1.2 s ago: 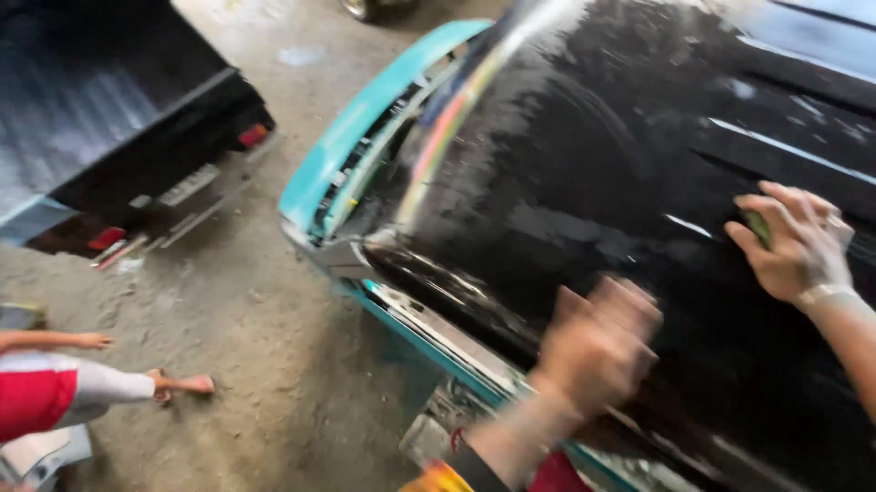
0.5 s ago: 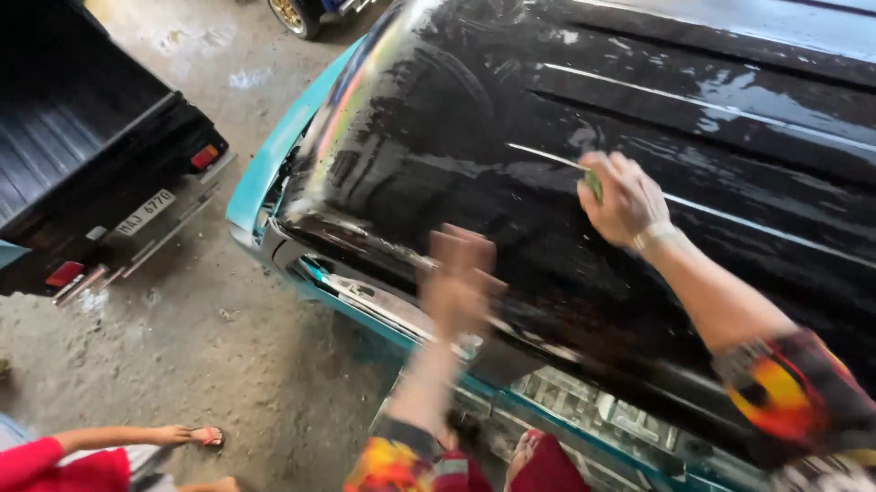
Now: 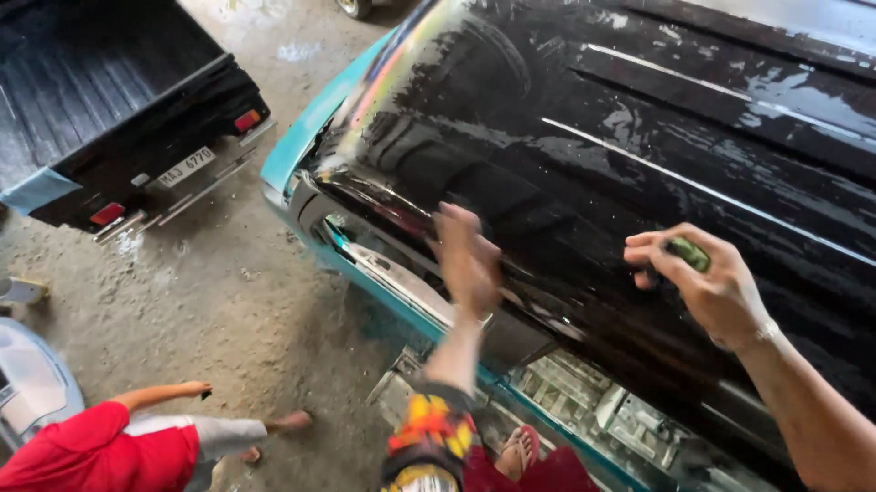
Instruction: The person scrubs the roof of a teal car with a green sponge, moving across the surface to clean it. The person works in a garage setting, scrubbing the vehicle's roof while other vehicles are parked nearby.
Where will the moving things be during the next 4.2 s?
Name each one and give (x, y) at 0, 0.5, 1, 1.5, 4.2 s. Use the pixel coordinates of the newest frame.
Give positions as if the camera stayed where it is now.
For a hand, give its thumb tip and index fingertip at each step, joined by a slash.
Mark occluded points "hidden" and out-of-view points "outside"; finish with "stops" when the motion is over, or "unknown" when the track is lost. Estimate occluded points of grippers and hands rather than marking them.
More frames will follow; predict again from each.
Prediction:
green sponge: (687, 253) (549, 217) (533, 169) (591, 154) hidden
dark sandpaper piece: hidden (425, 206) (423, 188) hidden (325, 163)
left hand: (481, 227)/(472, 219) (456, 223)/(424, 201) (426, 211)/(419, 191) (411, 200)/(406, 187) (336, 160)/(319, 151)
right hand: (643, 248)/(634, 244) (517, 207)/(528, 245) (509, 173)/(531, 203) (570, 170)/(580, 141) unknown

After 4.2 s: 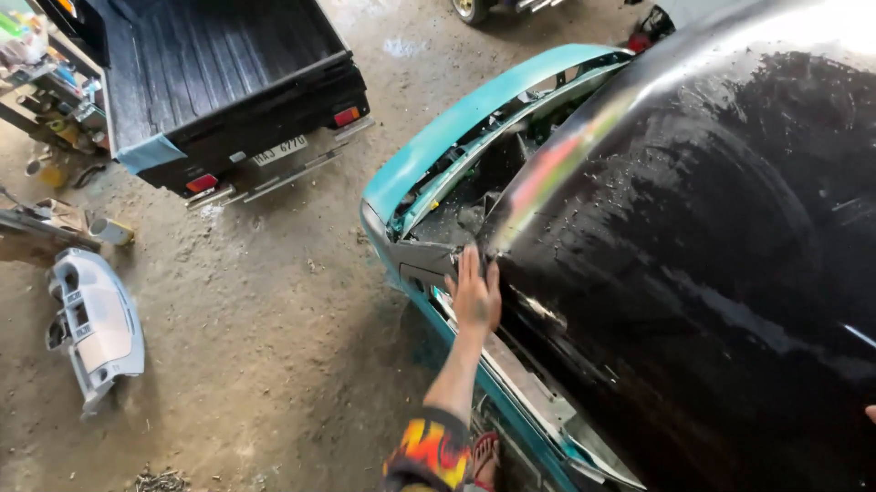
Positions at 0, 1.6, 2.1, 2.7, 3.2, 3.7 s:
green sponge: hidden hidden hidden hidden (595, 266) (549, 261)
left hand: (496, 265)/(475, 246) (544, 308)/(516, 263) (502, 257)/(513, 259) (496, 278)/(513, 315) (647, 393)/(587, 347) (544, 307)/(490, 291)

